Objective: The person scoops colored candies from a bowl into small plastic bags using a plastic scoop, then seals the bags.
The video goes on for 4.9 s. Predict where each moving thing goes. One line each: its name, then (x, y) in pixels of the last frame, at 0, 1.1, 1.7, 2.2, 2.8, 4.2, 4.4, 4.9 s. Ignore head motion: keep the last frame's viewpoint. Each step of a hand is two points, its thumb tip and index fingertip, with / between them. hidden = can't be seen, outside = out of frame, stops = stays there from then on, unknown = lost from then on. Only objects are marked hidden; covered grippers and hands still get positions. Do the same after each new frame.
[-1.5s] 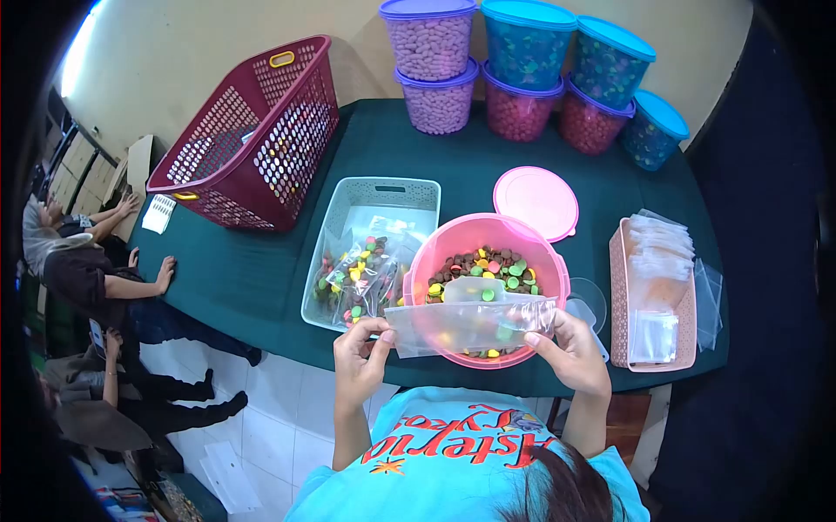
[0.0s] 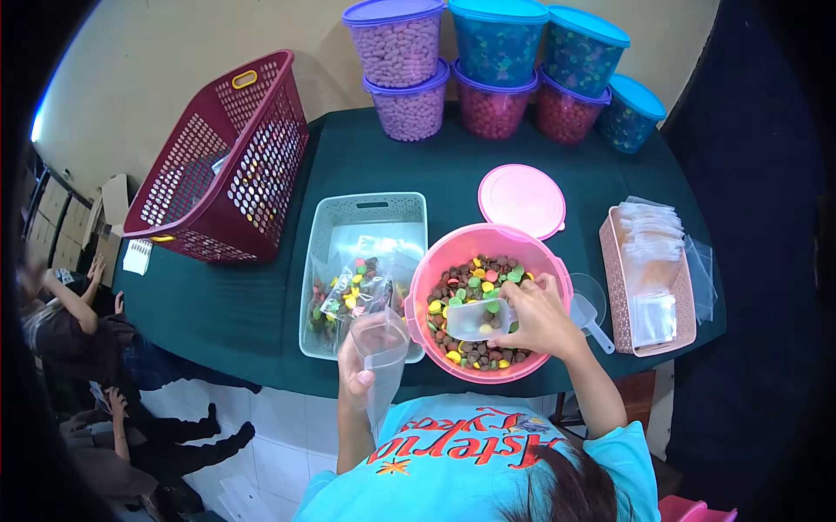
clear plastic zip bag: (383, 365) (411, 376) (413, 378) (404, 384) (423, 360) (422, 369) (421, 362) (433, 349)
translucent plastic scoop: (481, 318) (483, 262) (487, 298) (493, 314) (495, 301) (504, 318) (497, 316) (493, 296)
left hand: (372, 375)/(384, 316) (400, 393)/(425, 339) (408, 398)/(425, 335) (414, 408)/(399, 335) (458, 384)/(424, 315) (444, 393)/(415, 325) (442, 387)/(411, 320) (464, 369)/(429, 304)
right hand: (495, 344)/(505, 300) (498, 256)/(483, 248) (510, 314)/(497, 278) (503, 340)/(498, 298) (534, 326)/(518, 269) (529, 334)/(511, 301) (521, 336)/(502, 302) (536, 318)/(515, 269)

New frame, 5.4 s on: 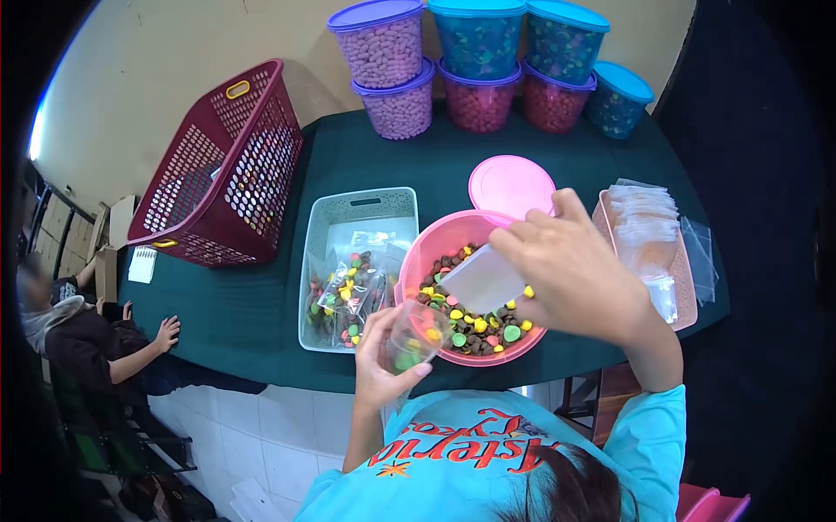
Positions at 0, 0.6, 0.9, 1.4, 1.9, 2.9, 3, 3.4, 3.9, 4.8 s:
clear plastic zip bag: (413, 345) (378, 341) (379, 326) (385, 340) (412, 349) (421, 337) (420, 336) (380, 355) (428, 364) (470, 343)
translucent plastic scoop: (486, 279) (460, 277) (455, 276) (459, 289) (466, 306) (466, 295) (467, 296) (505, 281) (497, 272) (497, 272)
left hand: (431, 367)/(401, 307) (390, 362)/(369, 306) (390, 346)/(369, 291) (401, 363)/(375, 304) (450, 365)/(413, 304) (448, 364)/(419, 293) (448, 365)/(419, 292) (375, 385)/(378, 301) (344, 337)/(425, 308) (440, 310)/(449, 294)
right hand: (531, 290)/(509, 252) (489, 289)/(475, 258) (481, 293)/(472, 259) (484, 314)/(475, 276) (507, 323)/(490, 277) (510, 310)/(492, 273) (514, 308)/(495, 268) (539, 296)/(531, 259) (487, 339)/(481, 320) (496, 303)/(491, 304)

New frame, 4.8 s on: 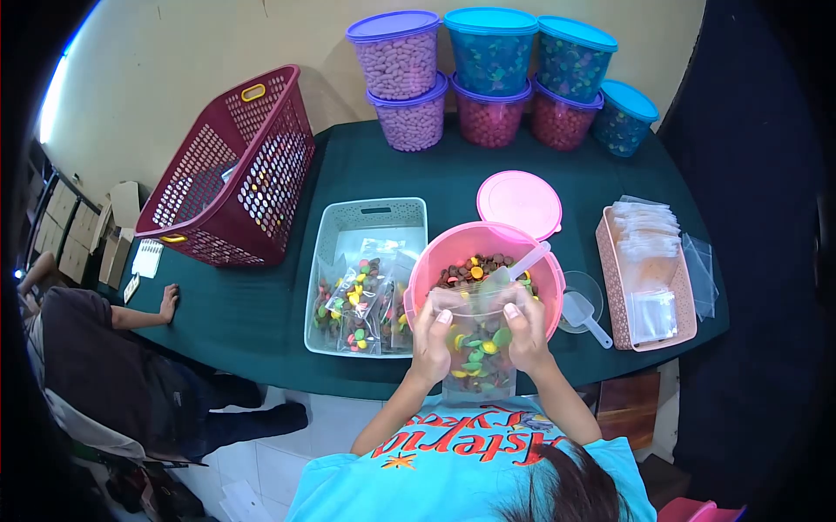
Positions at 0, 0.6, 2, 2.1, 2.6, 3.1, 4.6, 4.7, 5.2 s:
clear plastic zip bag: (478, 346) (462, 342) (477, 343) (484, 345) (487, 345) (485, 349) (488, 364) (487, 363) (486, 370)
left hand: (450, 313)/(459, 299) (429, 310)/(433, 305) (497, 357)/(490, 333) (499, 359)/(489, 337) (460, 312)/(461, 316) (461, 312)/(463, 316) (480, 333)/(479, 332) (484, 334)/(483, 332) (478, 324)/(478, 322)
right hand: (504, 308)/(499, 309) (481, 354)/(479, 317) (510, 353)/(497, 308) (502, 342)/(496, 311) (519, 303)/(504, 293) (513, 310)/(509, 311) (494, 332)/(494, 331) (495, 332)/(495, 332) (487, 328)/(487, 321)

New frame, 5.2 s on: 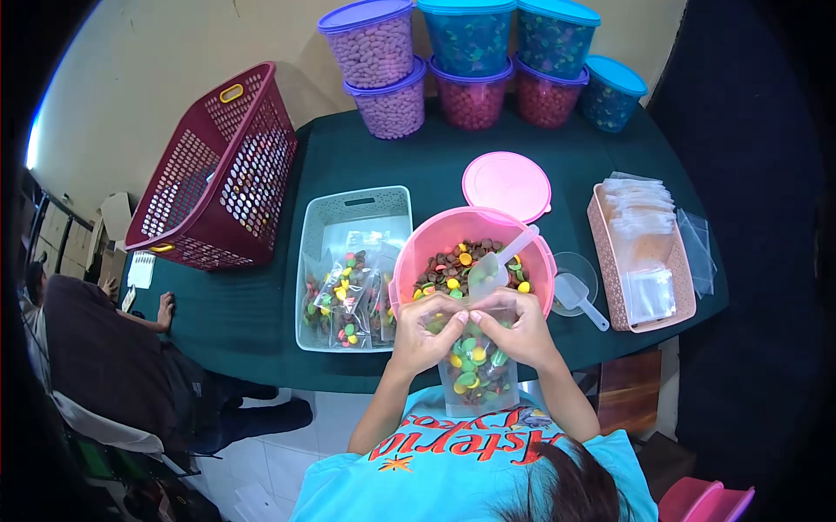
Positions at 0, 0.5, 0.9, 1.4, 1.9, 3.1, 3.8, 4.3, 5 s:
clear plastic zip bag: (475, 361) (479, 398) (479, 409) (513, 401) (508, 320) (337, 310) (344, 301) stops
left hand: (464, 315)/(464, 313) (447, 396)/(447, 392) (454, 418)/(442, 414) (477, 412)/(453, 420) (345, 365)/(331, 362) (321, 358)/(318, 339) (301, 313)/(302, 301) (279, 302)/(271, 284) (573, 371)/(576, 365)
right hand: (473, 318)/(473, 312) (512, 389)/(510, 384) (523, 400)/(521, 394) (539, 419)/(522, 387) (544, 330)/(518, 305) (346, 329)/(351, 309) (381, 351)/(398, 328) (394, 364)/(413, 334) (648, 310)/(650, 302)

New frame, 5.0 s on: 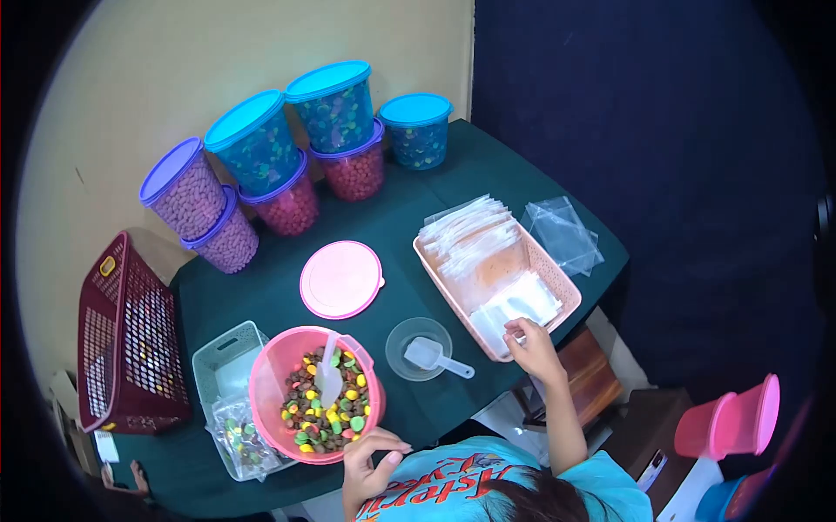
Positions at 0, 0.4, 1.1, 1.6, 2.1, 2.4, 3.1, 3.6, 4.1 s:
clear plastic zip bag: hidden (528, 301) (524, 294) (452, 312) (243, 473) (236, 469) (236, 481) (247, 478) (279, 469)
left hand: (399, 453)/(402, 446) (450, 418)/(453, 410) (413, 431)/(416, 423) (310, 473)/(310, 457) unknown
right hand: (505, 339)/(508, 327) (493, 340)/(506, 321) (521, 309)/(520, 313) (444, 369)/(459, 354) (285, 501)/(271, 499) (279, 499)/(265, 487) (298, 483)/(286, 477) (303, 461)/(300, 464) (310, 473)/(311, 471)

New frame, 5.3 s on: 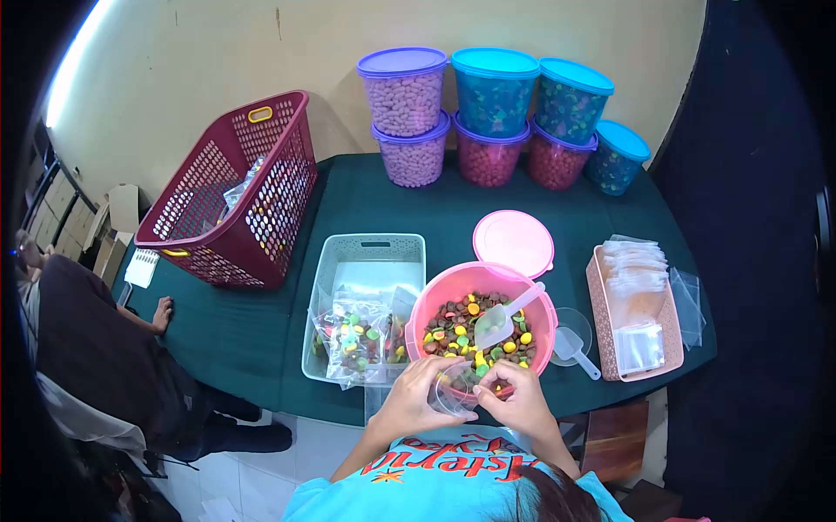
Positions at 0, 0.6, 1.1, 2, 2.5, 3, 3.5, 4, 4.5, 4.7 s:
clear plastic zip bag: (415, 393) (419, 381) (463, 337) (433, 389) (426, 389) (421, 387) (417, 384) (414, 378) (409, 371) (407, 368)
translucent plastic scoop: (498, 324) (498, 324) (498, 324) (498, 324) (498, 324) (490, 323) (507, 343) (515, 364) (503, 371) (487, 366)
left hand: (472, 418)/(461, 360) (481, 409)/(480, 351) (399, 332)/(402, 335) (470, 421)/(461, 346) (442, 428)/(432, 355) (438, 421)/(429, 344) (433, 415)/(429, 346) (420, 411)/(426, 344) (402, 407)/(423, 344) (392, 405)/(421, 342)
right hand: (475, 393)/(483, 388) (465, 407)/(465, 395) (512, 354)/(511, 348) (462, 409)/(463, 397) (512, 335)/(512, 324) (508, 338)/(513, 308) (503, 346)/(537, 321) (506, 365)/(538, 334) (504, 366)/(542, 346) (486, 362)/(523, 340)

